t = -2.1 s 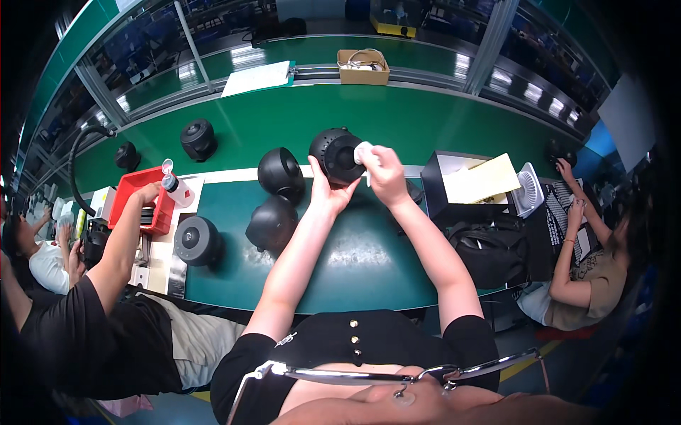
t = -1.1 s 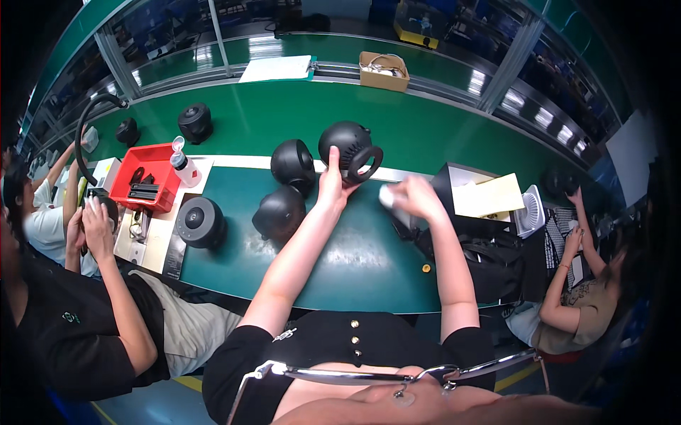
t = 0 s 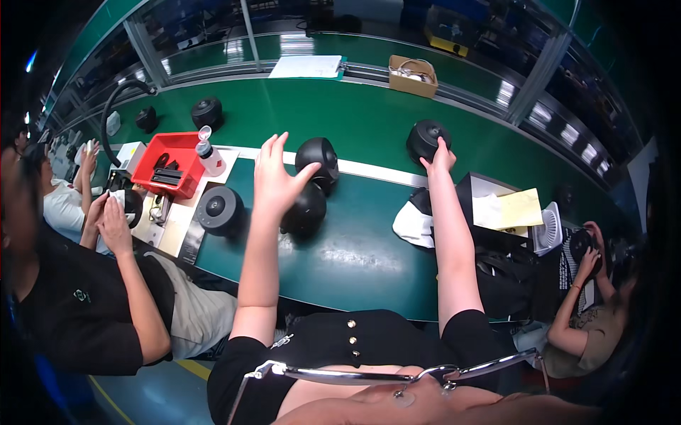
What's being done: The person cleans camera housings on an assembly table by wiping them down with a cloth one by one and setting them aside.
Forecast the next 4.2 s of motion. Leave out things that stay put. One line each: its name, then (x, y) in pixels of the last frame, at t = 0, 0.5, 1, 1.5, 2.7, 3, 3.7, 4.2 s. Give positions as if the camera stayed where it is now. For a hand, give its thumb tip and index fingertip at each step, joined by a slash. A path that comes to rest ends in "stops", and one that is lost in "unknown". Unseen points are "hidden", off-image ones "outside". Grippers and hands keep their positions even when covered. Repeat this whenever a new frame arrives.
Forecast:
black camera housing: (318, 160) (341, 152) (391, 170) (373, 164) (386, 170) (398, 178) (395, 173) (389, 170)
white wiping cloth: (413, 224) (413, 224) (413, 224) (413, 224) (416, 201) (391, 204) (378, 195) (384, 196)
left hand: (315, 168)/(284, 135) (338, 158)/(330, 126) (359, 153)/(370, 148) (338, 151)/(361, 155) (347, 154)/(373, 157) (362, 159)/(380, 160) (367, 162)/(373, 167) (354, 152)/(374, 156)
right hand: (437, 134)/(440, 143) (382, 162)/(393, 145) (420, 154)/(394, 159) (398, 177)/(404, 177) (427, 203)/(426, 200) (383, 218)/(389, 202) (387, 216)/(381, 195) (391, 210)/(386, 199)

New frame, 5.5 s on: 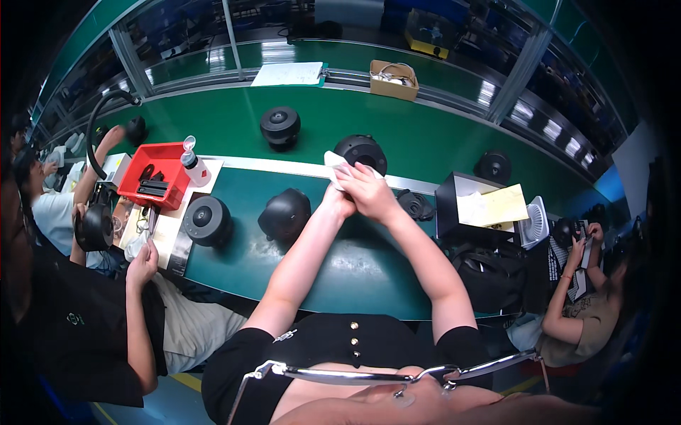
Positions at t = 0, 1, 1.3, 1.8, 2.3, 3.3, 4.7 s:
black camera housing: (361, 156) (362, 158) (357, 156) (361, 160) (368, 157) (387, 156) (332, 112)
black camera housing: (493, 167) (493, 167) (493, 167) (493, 167) (493, 167) (493, 167) (408, 142)
white wiping cloth: (336, 167) (370, 179) (382, 171) (369, 168) (355, 169) (406, 212) (406, 212)
left hand: (340, 163)/(358, 162) (331, 163)/(363, 161) (327, 161)/(360, 160) (333, 164)/(365, 164) (336, 168)/(367, 167) (384, 183)/(343, 137) (348, 171)/(336, 157)
right hand: (354, 187)/(345, 180) (386, 186)/(376, 172) (386, 187)/(378, 175) (374, 187)/(368, 173) (367, 177)/(361, 167) (415, 144)/(396, 145) (411, 127)/(430, 123)

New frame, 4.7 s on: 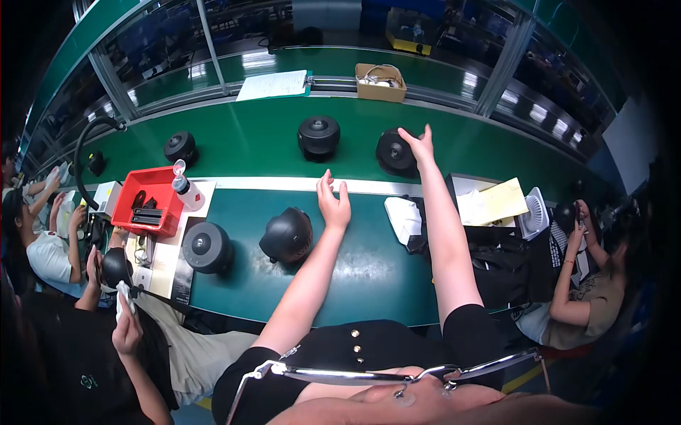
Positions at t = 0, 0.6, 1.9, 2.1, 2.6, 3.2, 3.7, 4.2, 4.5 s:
black camera housing: (398, 151) (405, 200) (413, 172) (438, 175) (407, 173) (386, 168) (405, 171) (436, 167) (448, 169)
white wiping cloth: (403, 218) (403, 218) (403, 218) (403, 218) (403, 218) (401, 209) (382, 173) (408, 171) (412, 209)
left hand: (339, 185)/(324, 172) (338, 176)/(347, 165) (331, 172)/(351, 170) (336, 175)/(355, 174) (333, 178)/(351, 174) (323, 176)/(339, 168) (348, 183)/(349, 183) (347, 175)/(355, 177) (354, 176)/(368, 176)
right hand: (397, 131)/(415, 125) (391, 170)/(379, 182) (437, 186)/(441, 182) (401, 185)/(407, 183) (415, 189)/(423, 186) (404, 204)/(404, 197) (366, 203)/(371, 177) (416, 175)/(407, 155) (429, 170)/(395, 164)

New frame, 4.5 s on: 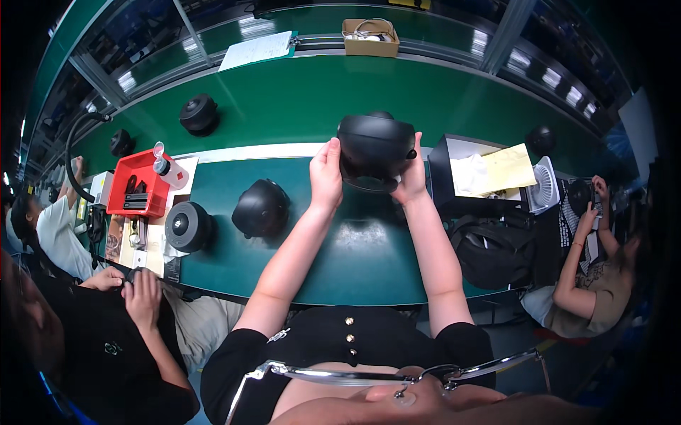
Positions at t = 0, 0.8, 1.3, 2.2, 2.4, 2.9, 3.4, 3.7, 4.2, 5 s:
black camera housing: (376, 150) (390, 150) (396, 148) (367, 155) (367, 159) (359, 158) (355, 157) (353, 156) (345, 193) (345, 190)
black camera housing: (541, 139) (541, 139) (541, 139) (541, 139) hidden hidden hidden hidden hidden (469, 121)
white wiping cloth: (398, 178) hidden hidden (372, 124) hidden hidden hidden hidden (376, 155) (380, 196)
left hand: (332, 139)/(350, 138) (377, 166)/(350, 130) (381, 172)/(357, 155) (356, 173)/(337, 147) (354, 175)/(337, 149) (352, 176)/(343, 154) (351, 181)/(342, 155) (348, 181)/(337, 154) (355, 185)/(347, 150) (348, 208)/(336, 151)
right hand: (423, 132)/(382, 124) (411, 139)/(383, 131) (419, 138)/(392, 127) (409, 139)/(387, 127) (402, 140)/(379, 131) (374, 144)/(362, 138) (370, 149)/(365, 144) (369, 151)/(366, 147) (388, 155)/(389, 150) (464, 92)/(494, 96)

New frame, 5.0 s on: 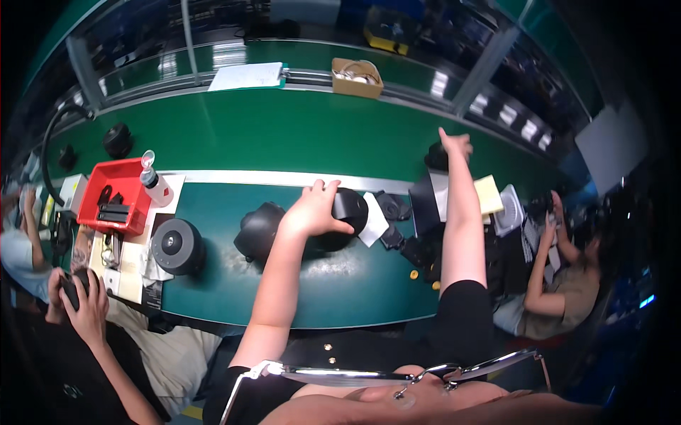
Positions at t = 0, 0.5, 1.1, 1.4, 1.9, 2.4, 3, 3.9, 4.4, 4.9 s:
black camera housing: (343, 216) (351, 219) (340, 218) (343, 219) (354, 218) (357, 212) (343, 217) (338, 206) (350, 230) (357, 225)
black camera housing: (438, 157) (304, 159) (282, 175) stops
white wiping cloth: (373, 220) (373, 220) (366, 220) (375, 203) (381, 194) (349, 223) (382, 224) (353, 213) (361, 239) (368, 258)
left hand: (346, 232)/(334, 181) (352, 242)/(352, 198) (342, 245)/(323, 187) (347, 241)/(322, 195) (325, 194)/(343, 191) (306, 184)/(340, 191) (298, 192)/(319, 209) (324, 205)/(319, 227) (352, 243)/(331, 253) (345, 243)/(330, 255)
right hand: (434, 132)/(459, 135) (311, 158)/(306, 129) (372, 219)/(368, 204) (378, 212)/(376, 206) (371, 216)/(378, 191) (360, 237)/(348, 227) (394, 216)/(387, 209) (352, 242)/(336, 238) (355, 199)/(340, 196) (366, 234)/(359, 229)

